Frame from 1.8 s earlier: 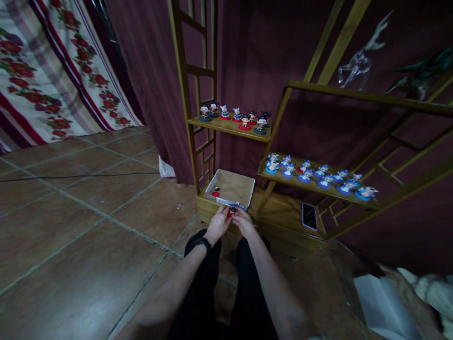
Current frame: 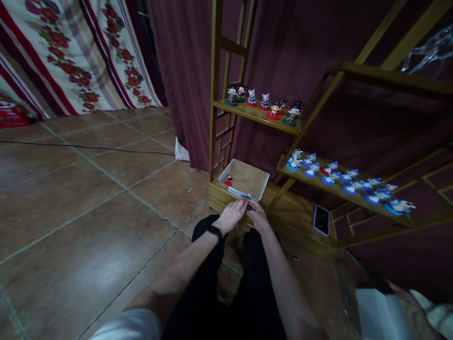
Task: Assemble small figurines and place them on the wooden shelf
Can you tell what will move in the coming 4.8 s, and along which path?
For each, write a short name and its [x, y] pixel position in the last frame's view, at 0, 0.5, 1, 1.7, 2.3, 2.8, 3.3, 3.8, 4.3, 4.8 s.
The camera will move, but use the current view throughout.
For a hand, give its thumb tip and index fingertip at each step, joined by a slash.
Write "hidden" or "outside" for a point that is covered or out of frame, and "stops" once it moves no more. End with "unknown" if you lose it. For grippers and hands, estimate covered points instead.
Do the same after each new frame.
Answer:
small black-haired figurine with red base: hidden [245, 204] [243, 203] [249, 184] [244, 173] stops
left hand: [241, 211]/[249, 202] [241, 209]/[247, 198] [242, 206]/[245, 199] [248, 182]/[248, 182] [243, 174]/[242, 172] stops
right hand: [247, 211]/[247, 201] [246, 209]/[247, 202] [246, 206]/[248, 201] [251, 184]/[252, 182] [247, 174]/[247, 175] stops

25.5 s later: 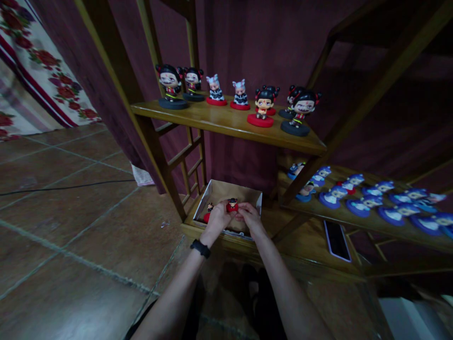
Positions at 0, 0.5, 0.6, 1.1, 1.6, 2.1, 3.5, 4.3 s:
small black-haired figurine with red base: [232, 206] [233, 206] [232, 206] [232, 206] [234, 207] [235, 207] [245, 213] [235, 209]

